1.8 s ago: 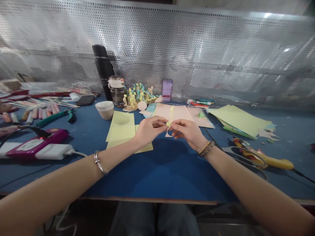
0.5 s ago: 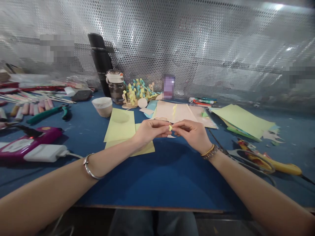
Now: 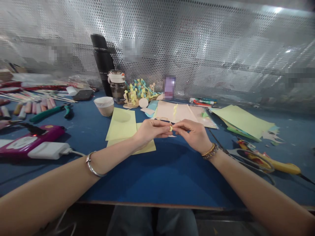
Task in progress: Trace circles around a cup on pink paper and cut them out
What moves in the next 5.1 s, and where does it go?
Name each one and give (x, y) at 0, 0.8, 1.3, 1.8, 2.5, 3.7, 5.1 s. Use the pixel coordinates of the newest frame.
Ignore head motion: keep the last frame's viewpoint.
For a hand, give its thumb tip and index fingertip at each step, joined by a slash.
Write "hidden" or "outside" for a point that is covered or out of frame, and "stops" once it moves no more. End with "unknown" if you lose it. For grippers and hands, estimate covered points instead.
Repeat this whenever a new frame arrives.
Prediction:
left hand: (173, 128)/(173, 126) (171, 126)/(170, 123) (173, 127)/(172, 126) (173, 128)/(172, 126) (172, 128)/(171, 123) (170, 127)/(169, 121) (171, 127)/(172, 125)

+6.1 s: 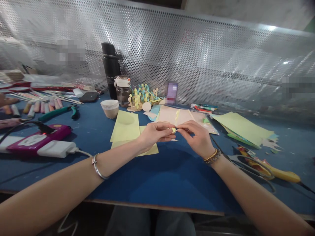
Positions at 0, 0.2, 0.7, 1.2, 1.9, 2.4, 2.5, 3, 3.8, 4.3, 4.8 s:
small folded yellow paper piece: (174, 130) (174, 130) (174, 133) (174, 130) (174, 132) (177, 129) (177, 129) (176, 130) (177, 130) (179, 125) (177, 127)
right hand: (178, 131)/(176, 130) (178, 131)/(176, 131) (178, 134)/(175, 134) (179, 131)/(177, 130) (179, 133)/(176, 133) (181, 129)/(180, 131) (181, 129)/(180, 131) (180, 130)/(180, 132) (180, 129)/(180, 131) (184, 127)/(183, 128) (181, 129)/(180, 130)

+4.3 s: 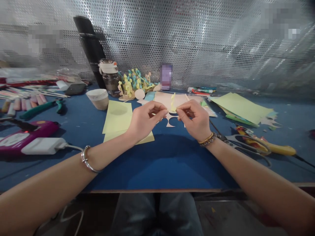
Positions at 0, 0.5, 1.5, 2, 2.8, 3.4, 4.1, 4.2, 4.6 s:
small folded yellow paper piece: (173, 109) (171, 111) (171, 113) (171, 114) (170, 116) (171, 114) (171, 114) (171, 114) (171, 112)
right hand: (178, 111)/(177, 112) (175, 114)/(174, 114) (176, 114)/(172, 113) (176, 114)/(173, 113) (175, 116)/(174, 118) (176, 116)/(175, 118) (176, 114)/(173, 114) stops

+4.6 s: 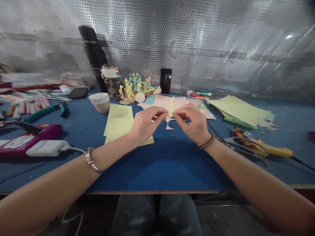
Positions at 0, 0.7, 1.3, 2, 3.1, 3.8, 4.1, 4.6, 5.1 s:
right hand: (176, 116)/(173, 116) (177, 115)/(173, 112) (175, 116)/(172, 116) (174, 117)/(171, 117) (173, 117)/(172, 119) (173, 118)/(172, 120) (173, 119)/(172, 121) (174, 119)/(174, 122) (173, 121)/(173, 124)

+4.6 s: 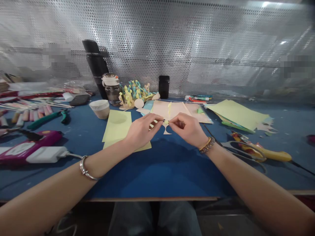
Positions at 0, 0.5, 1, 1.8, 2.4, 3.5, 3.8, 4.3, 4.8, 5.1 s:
small folded yellow paper piece: (166, 123) (165, 123) (165, 123) (165, 123) (165, 122) (164, 123) (164, 123) (164, 130) (164, 126) (164, 124)
left hand: (161, 123)/(162, 122) (161, 126)/(162, 126) (162, 125)/(163, 125) (161, 124)/(163, 124) (161, 125)/(165, 119) (166, 126)/(164, 121) (167, 126)/(164, 123) (166, 131)/(165, 131) (167, 128)/(166, 127) (167, 127)/(163, 127)
right hand: (171, 124)/(171, 127) (169, 127)/(170, 129) (170, 126)/(170, 129) (171, 123)/(168, 120) (168, 124)/(168, 125) (169, 123)/(166, 124) (169, 123)/(167, 126) (166, 132)/(164, 133) (167, 128)/(164, 130) (167, 127)/(165, 129)

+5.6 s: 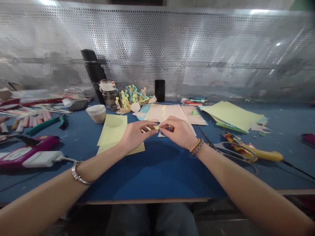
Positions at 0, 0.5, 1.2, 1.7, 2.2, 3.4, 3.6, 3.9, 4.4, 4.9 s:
left hand: (158, 131)/(157, 125) (154, 130)/(156, 132) (153, 128)/(155, 128) stops

